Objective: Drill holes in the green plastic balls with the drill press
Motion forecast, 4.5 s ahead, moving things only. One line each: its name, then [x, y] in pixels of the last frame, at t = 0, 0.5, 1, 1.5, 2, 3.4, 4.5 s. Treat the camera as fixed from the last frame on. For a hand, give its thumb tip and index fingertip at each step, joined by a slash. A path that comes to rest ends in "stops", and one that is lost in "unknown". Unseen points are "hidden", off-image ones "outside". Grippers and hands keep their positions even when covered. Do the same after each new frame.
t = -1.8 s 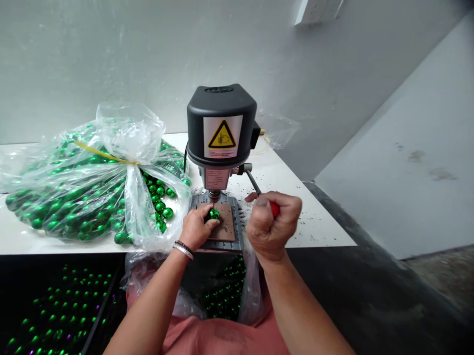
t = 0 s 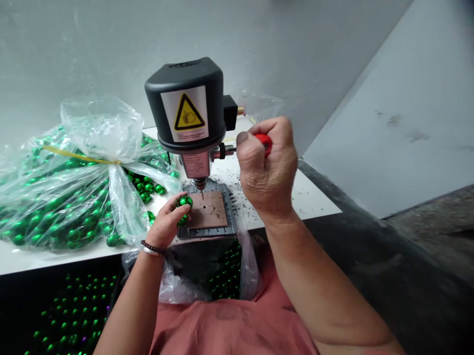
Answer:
drill press lever with red knob: [262, 144] [262, 145] [264, 145] [263, 129] [251, 87] [262, 149] [250, 197]
shiny green plastic ball: [186, 203] [195, 208] [189, 214] [195, 204] [199, 202] [205, 205] [204, 205]
left hand: [189, 205]/[188, 194] [200, 213]/[197, 200] [189, 221]/[192, 212] [196, 202]/[196, 199] [202, 203]/[201, 197] [208, 207]/[204, 197] [208, 208]/[204, 198]
right hand: [243, 134]/[248, 142] [244, 137]/[250, 143] [244, 135]/[248, 145] [243, 117]/[254, 133] [235, 73]/[249, 93] [245, 140]/[255, 148] [236, 190]/[240, 187]

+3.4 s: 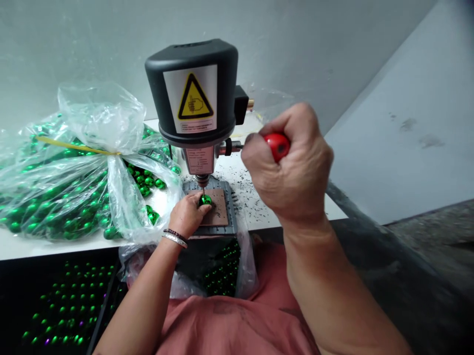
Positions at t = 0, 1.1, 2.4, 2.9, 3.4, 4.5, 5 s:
drill press lever with red knob: [276, 146] [255, 198] [278, 133] [277, 134] [278, 136] [278, 140] [280, 129]
shiny green plastic ball: [206, 202] [205, 203] [204, 247] hidden hidden hidden hidden
shiny green plastic ball: hidden hidden [190, 248] [194, 226] [197, 204] [202, 201] [206, 202]
left hand: [209, 205]/[205, 194] [209, 205]/[205, 195] [210, 244]/[203, 220] [189, 220]/[194, 214] [200, 208]/[196, 197] [207, 206]/[204, 195] [210, 206]/[208, 193]
right hand: [257, 134]/[268, 145] [241, 190]/[245, 187] [255, 121]/[261, 133] [255, 123]/[261, 135] [253, 126]/[264, 136] [254, 132]/[263, 140] [252, 121]/[265, 135]

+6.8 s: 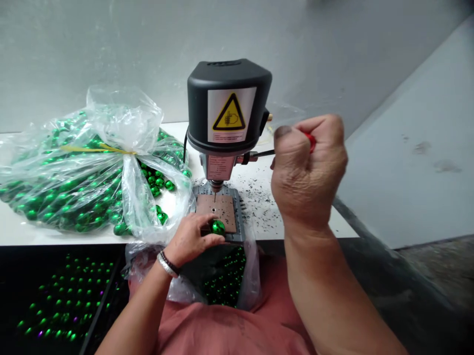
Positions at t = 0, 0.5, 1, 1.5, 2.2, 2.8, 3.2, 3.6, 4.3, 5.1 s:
drill press lever with red knob: [309, 141] [308, 143] [307, 147] [306, 150] [304, 155] [301, 156] [306, 151] [310, 133] [308, 134] [292, 182]
shiny green plastic ball: hidden hidden [177, 202] [203, 207] [204, 210] [201, 206] [206, 205] [210, 205] [212, 205] [215, 206]
left hand: [221, 233]/[217, 214] [171, 211]/[166, 202] [179, 207]/[177, 195] [207, 212]/[203, 200] [208, 212]/[205, 201] [203, 207]/[202, 197] [211, 210]/[206, 198] [214, 211]/[210, 197] [217, 209]/[213, 199] [218, 211]/[217, 201]
right hand: [289, 124]/[287, 139] [284, 129]/[286, 140] [285, 134]/[288, 146] [285, 138]/[288, 147] [283, 144]/[287, 149] [282, 145]/[285, 150] [288, 135]/[288, 147] [291, 115]/[291, 134] [285, 118]/[295, 135] [274, 171]/[281, 178]

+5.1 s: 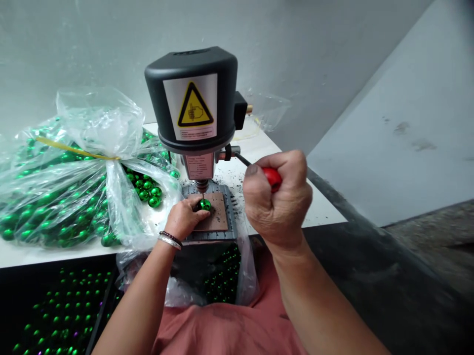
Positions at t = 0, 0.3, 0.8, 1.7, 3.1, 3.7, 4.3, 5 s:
drill press lever with red knob: [270, 177] [266, 188] [277, 149] [280, 133] [280, 141] [282, 127] [280, 130] [281, 135]
shiny green plastic ball: hidden hidden hidden [184, 212] [200, 206] [202, 204] stops
left hand: [208, 210]/[206, 200] [208, 211]/[207, 202] [207, 213]/[205, 202] [195, 213]/[188, 198] [203, 211]/[200, 200] [204, 210]/[203, 197] [207, 206]/[201, 195] [206, 207]/[205, 195]
right hand: [252, 167]/[259, 174] [250, 179]/[254, 183] [254, 144]/[258, 156] [254, 121]/[260, 134] [258, 128]/[258, 139] [256, 114]/[263, 134] [254, 115]/[263, 132] [252, 122]/[265, 137]

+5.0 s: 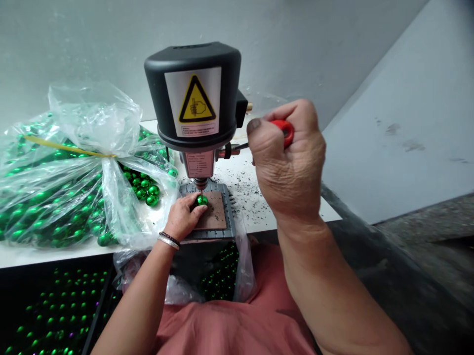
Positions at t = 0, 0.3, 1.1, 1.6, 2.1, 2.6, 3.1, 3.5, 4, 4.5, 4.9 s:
drill press lever with red knob: [283, 132] [284, 133] [283, 132] [282, 135] [281, 137] [277, 158] [269, 180] [266, 188] [260, 197] [279, 139] [277, 141]
shiny green plastic ball: [201, 202] [200, 201] [202, 201] [203, 202] [204, 204] [204, 204] [203, 204] [203, 204] [204, 205] [199, 218] [197, 238]
left hand: [205, 205]/[203, 194] [200, 203]/[201, 192] [205, 205]/[202, 193] [207, 207]/[205, 194] [207, 209]/[207, 197] [206, 209]/[204, 196] [207, 210]/[204, 196] [206, 210]/[204, 197] [207, 211]/[204, 197] [201, 224]/[200, 210] [204, 245]/[201, 223]
right hand: [254, 119]/[266, 134] [258, 120]/[268, 137] [257, 118]/[268, 136] [254, 123]/[264, 135] [254, 125]/[263, 136] [253, 151]/[260, 159] [250, 171]/[255, 177] [246, 180]/[250, 180] [243, 189]/[249, 187] [253, 128]/[257, 139] [252, 129]/[257, 140]

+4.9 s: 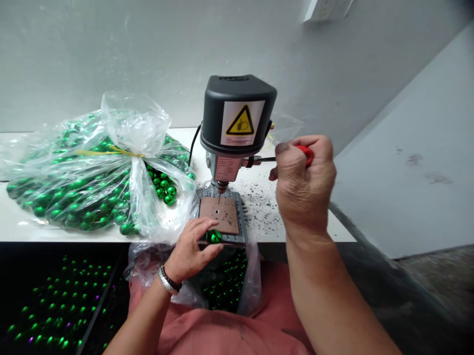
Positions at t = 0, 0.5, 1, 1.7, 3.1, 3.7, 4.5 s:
drill press lever with red knob: [304, 155] [304, 158] [303, 160] [304, 161] [297, 104] [303, 167] [288, 193]
shiny green plastic ball: hidden hidden [187, 198] [206, 207] [219, 207] stops
shiny green plastic ball: hidden hidden [180, 216] [200, 226] hidden hidden hidden
left hand: [220, 244]/[218, 223] [178, 193]/[177, 186] [184, 196]/[188, 196] [213, 210]/[207, 204] [223, 212]/[220, 206] stops
right hand: [284, 144]/[285, 153] [282, 145]/[284, 154] [282, 149]/[285, 156] [284, 151]/[286, 157] [275, 91]/[292, 113] [286, 156]/[294, 167] [273, 186]/[276, 187]

